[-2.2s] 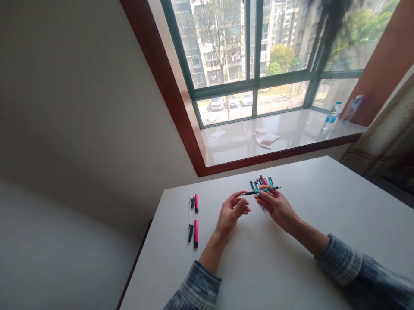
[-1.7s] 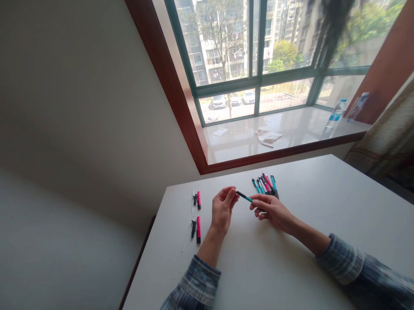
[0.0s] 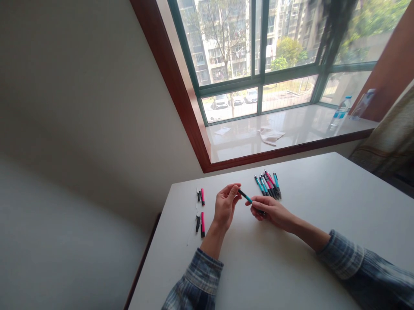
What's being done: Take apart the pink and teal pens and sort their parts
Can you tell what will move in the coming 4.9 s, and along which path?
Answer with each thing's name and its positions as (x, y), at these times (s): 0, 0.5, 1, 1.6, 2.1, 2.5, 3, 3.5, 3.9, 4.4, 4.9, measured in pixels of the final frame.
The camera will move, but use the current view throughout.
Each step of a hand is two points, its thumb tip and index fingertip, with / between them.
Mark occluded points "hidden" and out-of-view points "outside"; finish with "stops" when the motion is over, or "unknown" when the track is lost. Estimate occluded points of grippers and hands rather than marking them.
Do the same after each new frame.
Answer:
small metal pen tip: (238, 189) (239, 185) (237, 190) (235, 200) hidden hidden hidden hidden hidden hidden hidden
left hand: (239, 187)/(240, 187) (238, 186)/(241, 181) (238, 186)/(236, 189) (238, 196)/(237, 192) (242, 188)/(248, 186) (245, 189)/(243, 195) (242, 188)/(246, 185) (242, 189)/(247, 187) (242, 187)/(248, 185) (244, 190)/(247, 185) (248, 192)/(238, 198)

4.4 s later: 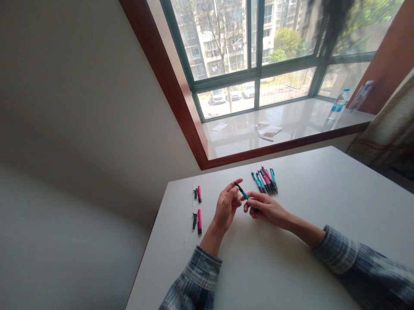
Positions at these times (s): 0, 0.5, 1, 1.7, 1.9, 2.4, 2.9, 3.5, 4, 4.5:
black pen grip section: (240, 189) (236, 190) (242, 189) (240, 191) (243, 192) (231, 185) (228, 190) (223, 184) stops
left hand: (239, 186)/(242, 181) (243, 188)/(233, 195) (244, 188)/(245, 187) (245, 188)/(236, 195) (244, 186)/(239, 190) (228, 180)/(230, 181) (231, 188)/(228, 191) (225, 183)/(221, 182) (212, 185)/(215, 182) (214, 182)/(215, 171)
right hand: (248, 201)/(242, 202) (246, 205)/(241, 202) (250, 196)/(242, 191) (249, 199)/(246, 197) (249, 198)/(245, 197) (250, 196)/(246, 201) (249, 197)/(248, 202) stops

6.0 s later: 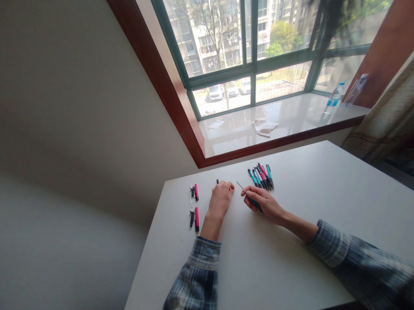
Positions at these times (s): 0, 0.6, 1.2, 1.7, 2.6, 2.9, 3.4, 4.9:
left hand: (232, 188)/(235, 191) (213, 183)/(215, 182) (214, 183)/(217, 182) (238, 177)/(240, 175) (229, 188)/(231, 187) (229, 186)/(229, 184) (223, 183)/(223, 178) (247, 184)/(251, 184)
right hand: (246, 191)/(242, 197) (245, 193)/(243, 198) (245, 194)/(242, 200) (248, 188)/(245, 194) (246, 191)/(243, 197) (246, 191)/(243, 197) (246, 192)/(243, 197) (250, 186)/(248, 190)

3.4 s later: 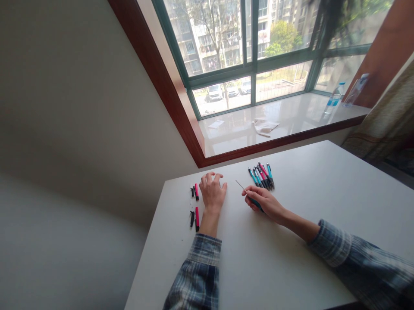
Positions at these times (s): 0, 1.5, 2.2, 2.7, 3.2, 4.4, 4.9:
teal pen barrel: (255, 202) (257, 197) (254, 199) (253, 199) (254, 199) (248, 187) (252, 183)
thin ink refill: (241, 186) (246, 181) (212, 191) hidden hidden (215, 194) (215, 194)
left hand: (223, 183)/(223, 177) (248, 183)/(252, 183) (208, 182)/(209, 180) (211, 187)/(211, 182) (213, 187)/(214, 181) (247, 188)/(245, 187) (251, 191)/(248, 190)
right hand: (246, 191)/(243, 197) (251, 186)/(249, 189) (247, 189)/(243, 195) (246, 190)/(242, 196) (248, 191)/(240, 190) (249, 186)/(251, 188) (255, 178)/(250, 179)

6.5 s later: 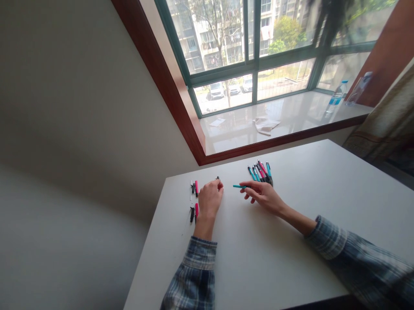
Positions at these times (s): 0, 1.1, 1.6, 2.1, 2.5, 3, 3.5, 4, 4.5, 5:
teal pen barrel: (241, 187) (228, 179) (226, 179) (226, 179) (227, 180) (228, 178) (226, 179) (228, 178) (219, 181) (219, 181)
left hand: (221, 189)/(223, 189) (219, 186)/(220, 184) (218, 184)/(220, 183) (219, 183)/(219, 181) (220, 185)/(219, 181) (217, 186)/(219, 179) (214, 184)/(217, 176) (216, 185)/(218, 176) (211, 187)/(214, 178) (232, 188)/(238, 181)
right hand: (244, 190)/(238, 186) (233, 188)/(227, 186) (232, 190)/(223, 185) (232, 191)/(224, 184) (232, 191)/(225, 184) (229, 189)/(227, 179) (224, 195)/(222, 179) (224, 189)/(225, 177) (263, 162)/(262, 163) (271, 172)/(273, 171)

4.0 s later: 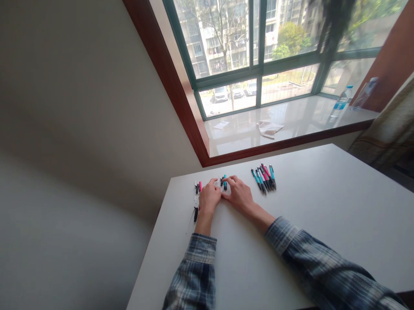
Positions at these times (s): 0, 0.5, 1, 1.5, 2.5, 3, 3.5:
teal pen barrel: (225, 183) (217, 185) (217, 185) (217, 185) (217, 185) (217, 185) (215, 183)
teal pen with black grip: (272, 177) (272, 177) (269, 179) (276, 181) (231, 183) (205, 185) (197, 183)
left hand: (215, 188)/(217, 180) (210, 190)/(214, 182) (229, 192)/(234, 186) (249, 205)/(256, 202) (228, 180)/(231, 182) (199, 179)/(203, 185) (191, 176)/(194, 181)
right hand: (222, 192)/(223, 181) (257, 169)/(257, 170) (266, 177)/(268, 177) (270, 178)/(270, 175) (234, 198)/(237, 193) (225, 182)/(221, 179) (220, 183)/(218, 181)

